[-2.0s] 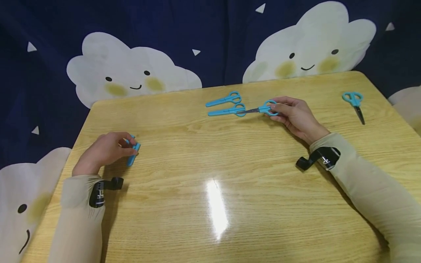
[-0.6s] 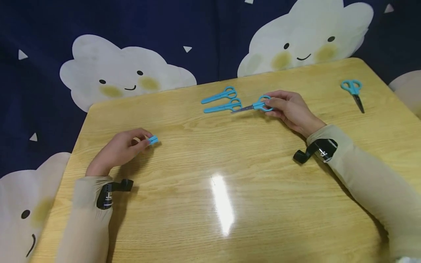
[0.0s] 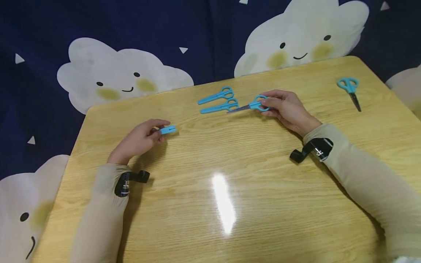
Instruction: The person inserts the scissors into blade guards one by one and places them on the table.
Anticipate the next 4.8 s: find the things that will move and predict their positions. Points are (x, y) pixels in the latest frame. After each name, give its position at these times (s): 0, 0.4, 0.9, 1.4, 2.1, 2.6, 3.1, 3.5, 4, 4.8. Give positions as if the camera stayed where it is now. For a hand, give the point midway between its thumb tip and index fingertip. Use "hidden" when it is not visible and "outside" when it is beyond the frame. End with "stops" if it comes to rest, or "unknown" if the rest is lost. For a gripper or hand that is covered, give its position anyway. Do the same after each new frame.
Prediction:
blue blade guard: (165, 131) (183, 125) (189, 114) (198, 116) (203, 117) stops
blue-handled scissors: (251, 106) (251, 106) (251, 105) (251, 105) (251, 105) (249, 104) (245, 102) (245, 103) (244, 104) (241, 106)
left hand: (168, 127) (183, 124) (187, 113) (194, 112) stops
right hand: (262, 98) (263, 98) (262, 98) (262, 98) (262, 98) (260, 96) (255, 94) (256, 96) (256, 96) (252, 98)

